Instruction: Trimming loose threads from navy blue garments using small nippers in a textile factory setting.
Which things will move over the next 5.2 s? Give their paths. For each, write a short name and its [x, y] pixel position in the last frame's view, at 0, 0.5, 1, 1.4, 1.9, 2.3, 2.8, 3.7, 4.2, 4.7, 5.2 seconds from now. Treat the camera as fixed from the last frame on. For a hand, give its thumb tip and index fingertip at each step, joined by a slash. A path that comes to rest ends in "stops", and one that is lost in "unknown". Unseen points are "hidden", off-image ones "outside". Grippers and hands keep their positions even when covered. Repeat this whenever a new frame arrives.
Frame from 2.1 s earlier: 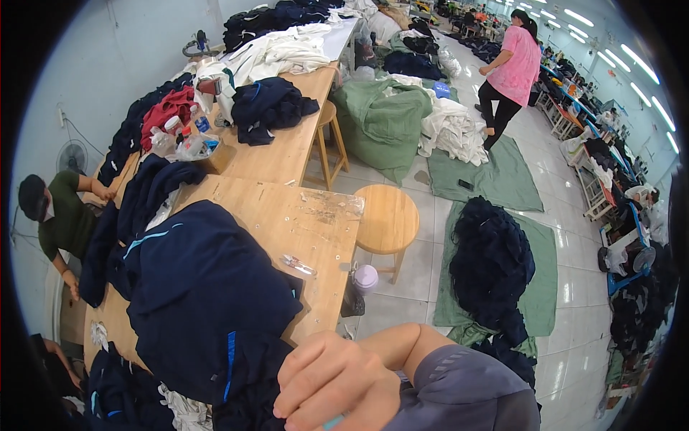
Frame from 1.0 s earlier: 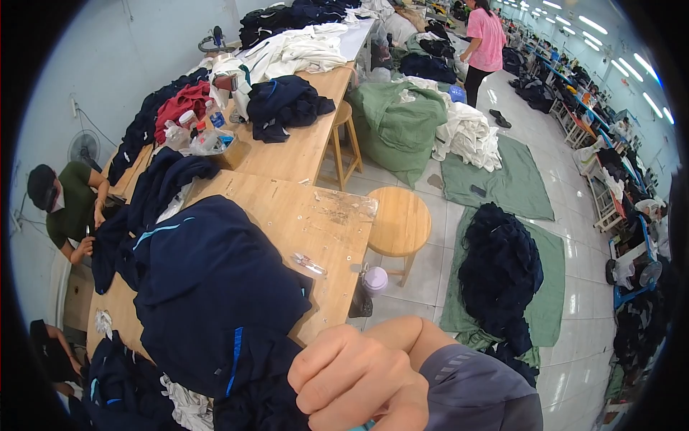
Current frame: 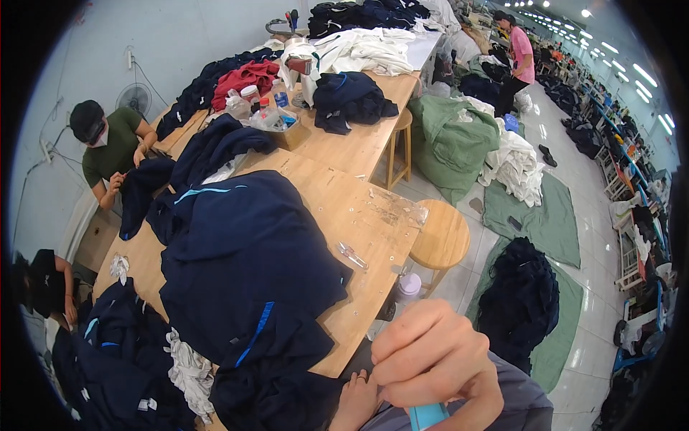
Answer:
small turquoise tube: [427, 416] [429, 410] [435, 409] [412, 422] outside outside outside outside outside outside [286, 365]
left hand: [391, 390]/[372, 371] [389, 390]/[370, 371] [390, 391]/[370, 371] [388, 388]/[369, 370] [300, 381]/[281, 370] [297, 382]/[273, 375] [294, 382]/[273, 376] unknown

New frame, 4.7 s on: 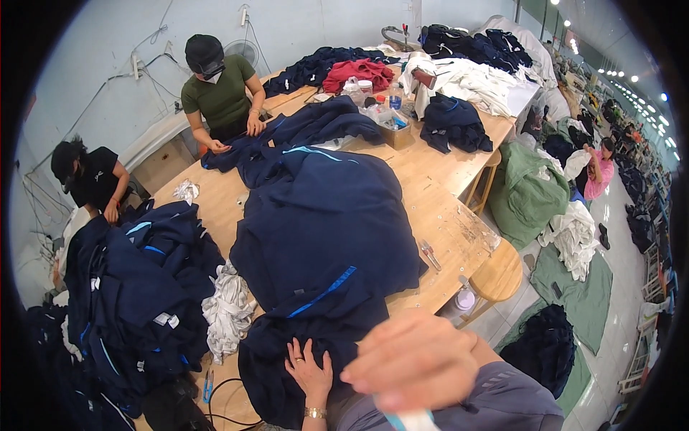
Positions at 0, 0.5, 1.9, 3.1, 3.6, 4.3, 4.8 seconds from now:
small turquoise tube: [409, 419] [344, 328] [443, 260] [425, 277] stops
red-handled thread nippers: [431, 255] [431, 255] [431, 255] [390, 263] [391, 264] [405, 279] [347, 323]
navy garment with bright blue stripe: [291, 346] [291, 346] [291, 346] [291, 346] [312, 349] [322, 359] [324, 360]
left hand: [326, 355]/[308, 343] [325, 356]/[307, 344] [347, 406]/[361, 413] outside [265, 336]/[248, 340] [288, 387]/[276, 390] [307, 352]/[309, 355]
right hand: [391, 409]/[382, 398] [341, 319]/[327, 309] [440, 257]/[446, 246] [386, 248]/[385, 242] [368, 278]/[375, 276] [389, 295]/[396, 282] [332, 340]/[339, 334]

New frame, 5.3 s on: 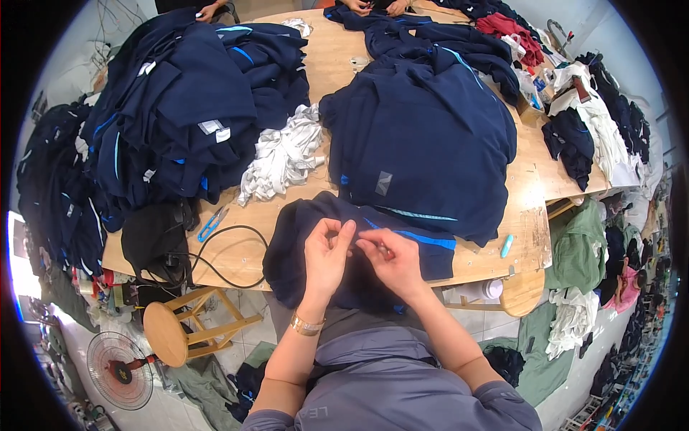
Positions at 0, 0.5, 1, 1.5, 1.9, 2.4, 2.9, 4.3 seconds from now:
red-handled thread nippers: [379, 247] [392, 252] [381, 255] [382, 252] [464, 235] [468, 245] [499, 243] [376, 243]
left hand: [352, 224]/[347, 233] [355, 220]/[351, 228] [361, 220]/[355, 228] [362, 222]/[357, 230] [310, 208]/[306, 211] [302, 226]/[296, 217] [324, 225]/[313, 227] [357, 249]/[354, 224]
right hand: [361, 244]/[365, 236] [382, 257]/[391, 246] [374, 266]/[395, 262] [371, 259]/[393, 258] [454, 230]/[455, 242] [455, 239]/[463, 244] [490, 235]/[495, 242] [370, 252]/[388, 247]

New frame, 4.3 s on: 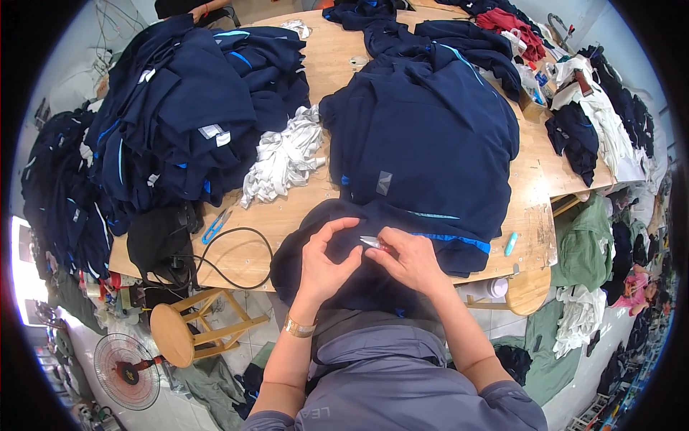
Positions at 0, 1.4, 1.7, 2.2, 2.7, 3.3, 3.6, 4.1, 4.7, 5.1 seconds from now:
red-handled thread nippers: [376, 244] [466, 256] [426, 265] [414, 285] [396, 246] stops
navy garment with bright blue stripe: [355, 256] [360, 250] [345, 249] [333, 245] stops
left hand: [357, 249]/[354, 225] [326, 242]/[326, 238] [278, 258]/[281, 260] [351, 226]/[360, 235] [331, 227]/[365, 222] [338, 230]/[371, 226] stops
right hand: [370, 252]/[388, 247] [448, 243]/[460, 250] [411, 253]/[423, 257] [393, 277]/[411, 279] [386, 254]/[403, 253] stops

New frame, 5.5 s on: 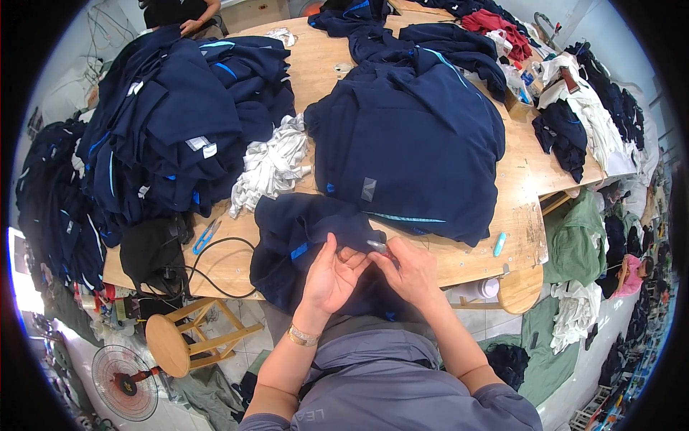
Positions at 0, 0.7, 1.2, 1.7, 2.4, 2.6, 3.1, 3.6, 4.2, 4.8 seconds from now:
red-handled thread nippers: [382, 249] [423, 223] [418, 227] [389, 248] [389, 247] [394, 245] [382, 248] [389, 244] [385, 250] [381, 251]
left hand: [326, 235]/[357, 231] [358, 241]/[348, 220] [342, 221]/[350, 229] [340, 222]/[345, 232] [346, 228]/[349, 237] [347, 229]/[350, 233] [351, 234]/[350, 227] [355, 235]/[353, 222] [362, 237]/[358, 220] [362, 239]/[357, 223]
right hand: [373, 256]/[391, 253] [396, 231]/[408, 238] [396, 228]/[409, 231] [380, 256]/[400, 253] [381, 256]/[402, 252] [384, 254]/[403, 250] [373, 257]/[397, 249] [381, 256]/[399, 248] [380, 262]/[397, 255] [375, 264]/[397, 254]

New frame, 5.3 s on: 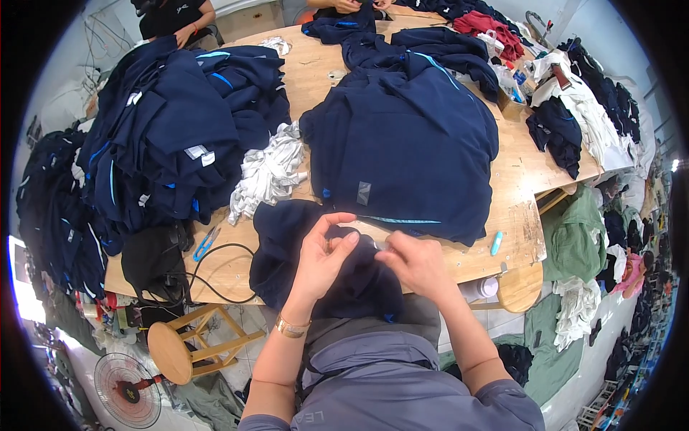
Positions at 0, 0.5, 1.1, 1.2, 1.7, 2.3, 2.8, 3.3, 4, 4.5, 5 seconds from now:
red-handled thread nippers: [383, 247] [385, 244] [378, 250] [376, 250] [406, 225] [460, 228] [460, 224] [367, 277] [376, 288] [379, 261] [378, 262]
navy garment with bright blue stripe: [325, 259] [323, 259] [324, 259] [324, 258] [326, 259] [339, 257] [333, 258] [326, 255] stops
left hand: [357, 237]/[353, 221] [355, 230]/[347, 214] [358, 232]/[349, 217] [358, 232]/[349, 217] [363, 234]/[355, 218] [298, 242]/[289, 237] [336, 242]/[342, 250] [329, 245]/[336, 254] [342, 251]/[341, 236] [356, 257]/[347, 235] [365, 263]/[347, 233]
right hand: [379, 254]/[397, 250] [375, 253]/[390, 246] [373, 260]/[391, 253] [372, 260]/[391, 254] [392, 234]/[398, 236] [441, 225]/[452, 234] [434, 224]/[447, 229] [362, 269]/[372, 263] [359, 280]/[372, 278] [368, 269]/[383, 270] [368, 271]/[388, 271]

